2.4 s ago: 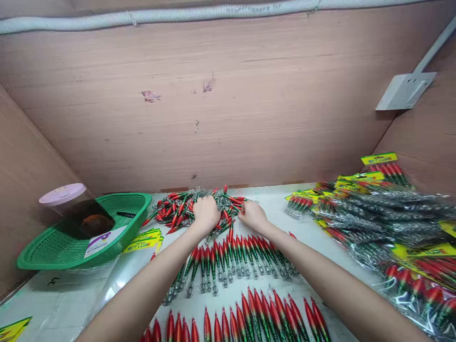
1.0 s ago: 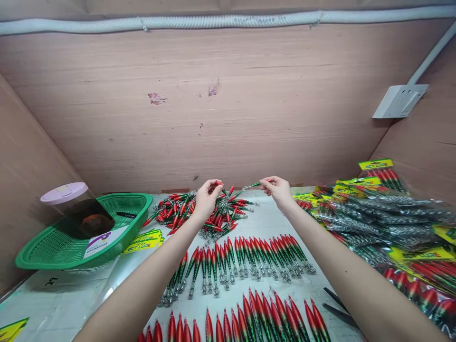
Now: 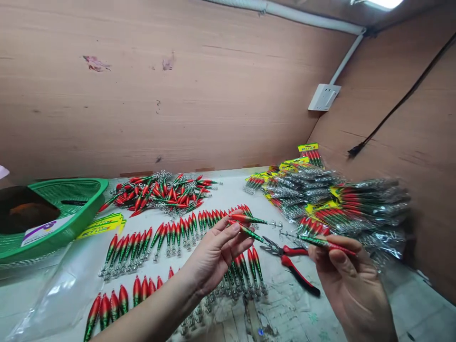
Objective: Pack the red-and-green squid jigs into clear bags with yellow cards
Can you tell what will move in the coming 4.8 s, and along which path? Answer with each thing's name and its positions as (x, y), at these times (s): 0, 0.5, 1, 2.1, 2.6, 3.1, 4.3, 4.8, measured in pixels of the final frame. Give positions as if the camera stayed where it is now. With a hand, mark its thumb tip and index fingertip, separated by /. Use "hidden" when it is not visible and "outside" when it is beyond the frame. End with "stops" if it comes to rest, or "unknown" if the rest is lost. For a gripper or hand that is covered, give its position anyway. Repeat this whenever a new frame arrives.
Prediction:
red-and-black pliers: (286, 256) (286, 256) (286, 256) (286, 256) (286, 256) (286, 256) (283, 254) (307, 252)
red-and-green squid jig: (326, 245) (330, 282) (327, 286) (340, 296) (368, 300) (354, 307) (266, 289) outside
red-and-green squid jig: (247, 219) (258, 238) (258, 244) (263, 252) (283, 257) hidden (302, 301) (302, 301)
red-and-green squid jig: (247, 231) (252, 258) (249, 265) (253, 276) (270, 264) (280, 276) (274, 277) (274, 277)
left hand: (242, 226)/(239, 218) (251, 236)/(248, 229) (250, 244)/(247, 237) (254, 247)/(251, 250) (278, 257)/(277, 247) (310, 273)/(308, 272) (278, 288)/(264, 285) outside/(237, 334)
right hand: (334, 252)/(333, 243) (341, 293)/(339, 280) (336, 292)/(336, 287) (357, 298)/(344, 292) (390, 302)/(372, 292) (377, 304)/(358, 301) (292, 273)/(293, 271) (322, 291)/(307, 277)

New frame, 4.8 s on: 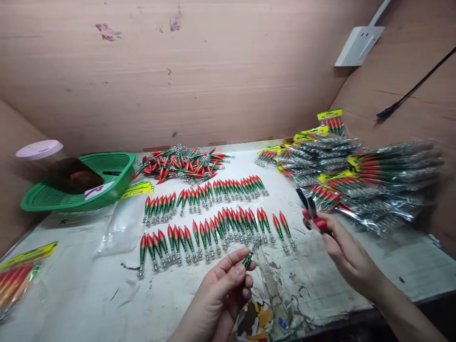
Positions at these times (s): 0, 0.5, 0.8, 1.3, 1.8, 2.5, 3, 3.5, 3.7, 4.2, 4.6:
red-and-black pliers: (314, 218) (302, 298) (306, 300) (303, 303) (302, 307) (301, 308) (307, 309) (299, 304) (300, 304) (303, 303) (276, 283)
red-and-green squid jig: (247, 261) (249, 274) (249, 276) (249, 278) (246, 280) (244, 278) (252, 282) (244, 277) (242, 275) (243, 276) (210, 251)
left hand: (250, 268)/(246, 256) (255, 279)/(253, 261) (253, 285)/(257, 262) (251, 290)/(253, 267) (244, 285)/(250, 268) (246, 287)/(249, 265) (250, 292)/(256, 265) unknown
right hand: (321, 237)/(309, 228) (306, 319)/(307, 321) (311, 320)/(315, 326) (310, 321)/(308, 319) (310, 328)/(305, 333) (309, 331)/(308, 333) (309, 334)/(303, 328) (305, 328)/(299, 325) (306, 323)/(306, 324) (310, 320)/(305, 326) (282, 298)/(278, 299)

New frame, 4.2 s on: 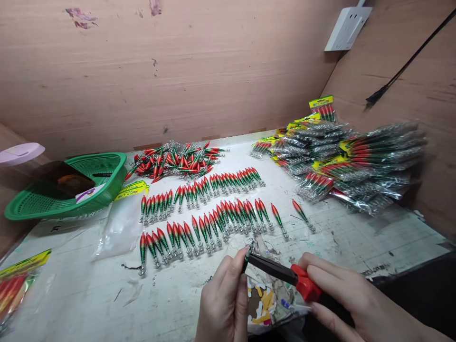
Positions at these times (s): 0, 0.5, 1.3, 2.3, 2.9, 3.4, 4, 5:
red-and-black pliers: (304, 282) (277, 268) (247, 263) stops
red-and-green squid jig: (245, 263) (211, 243) (291, 218) hidden hidden hidden hidden hidden
red-and-green squid jig: (301, 213) (301, 213) (300, 212) (277, 201) stops
red-and-green squid jig: hidden hidden hidden hidden hidden (171, 148) (167, 168) (150, 200)
red-and-green squid jig: hidden hidden hidden hidden (207, 146) (206, 140) (203, 150) (271, 168)
left hand: (243, 275)/(247, 249) (214, 247)/(218, 234) (287, 219)/(294, 219) (189, 197)/(194, 195) (198, 173)/(198, 168) (172, 145)/(173, 143) (167, 164)/(171, 161) (151, 197)/(150, 192)
right hand: (311, 297)/(307, 303) (284, 280)/(280, 281) (294, 213)/(298, 215) (296, 211)/(298, 215) (201, 146)/(204, 142) (202, 138)/(203, 133) (195, 140)/(194, 143) (259, 162)/(260, 161)

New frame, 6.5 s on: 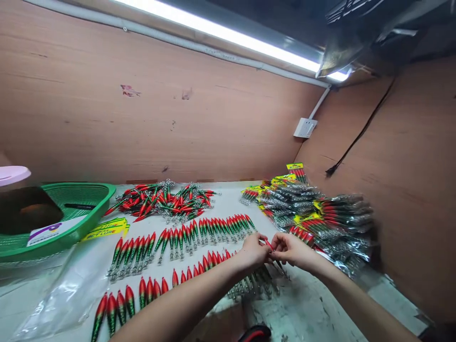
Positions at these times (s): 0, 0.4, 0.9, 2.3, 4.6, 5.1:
clear bag with yellow card: (80, 274) (80, 274) (80, 274) (80, 274) outside outside
red-and-green squid jig: hidden hidden (190, 198) (196, 270) hidden hidden
red-and-green squid jig: hidden hidden (209, 195) (209, 270) hidden hidden
left hand: (276, 245)/(272, 242) (218, 212)/(216, 207) (195, 208)/(193, 203) (201, 287)/(197, 271) outside outside/(51, 336)
right hand: (265, 250)/(268, 251) (260, 245)/(265, 248) (205, 199)/(207, 197) (208, 281)/(203, 280) unknown

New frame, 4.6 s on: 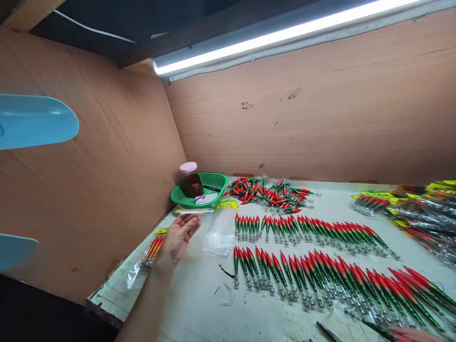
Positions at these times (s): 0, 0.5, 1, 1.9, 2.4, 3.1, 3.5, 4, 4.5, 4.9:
clear bag with yellow card: (194, 212) (227, 255) (256, 267) (272, 282) (268, 278) (272, 282) (267, 280) (272, 283) (276, 286) (267, 288)
red-and-green squid jig: hidden hidden (309, 304) (300, 292) (298, 291) (293, 298) (294, 302) (296, 297) (296, 295) (295, 310)
left hand: (196, 215)/(192, 213) (234, 257)/(230, 249) (273, 277)/(261, 269) (296, 291)/(285, 281) (289, 283)/(281, 275) (300, 291)/(289, 283) (282, 276)/(291, 276) (280, 275)/(298, 277) (291, 285)/(298, 279) (287, 286)/(298, 278)

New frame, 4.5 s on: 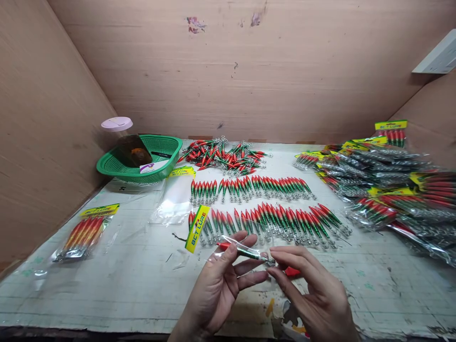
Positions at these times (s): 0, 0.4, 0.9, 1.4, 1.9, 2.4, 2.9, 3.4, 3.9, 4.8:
red-and-green squid jig: (241, 251) (238, 265) (238, 266) (228, 256) (235, 263) (238, 253) (248, 249) (240, 254) (231, 249) (229, 254)
left hand: (237, 244)/(244, 236) (232, 248)/(243, 236) (236, 253)/(243, 238) (236, 243)/(243, 233) (244, 250)/(249, 239) (242, 247)/(251, 238) (241, 244)/(234, 240) (243, 243)/(236, 242) (225, 239)/(223, 233) (230, 245)/(243, 236)
right hand: (276, 272)/(271, 257) (273, 269)/(274, 273) (272, 257)/(277, 271) (266, 268)/(264, 266) (264, 247)/(259, 256) (257, 246)/(256, 262) (252, 244)/(254, 263) (248, 244)/(252, 257) (266, 265)/(261, 255) (272, 263)/(264, 255)

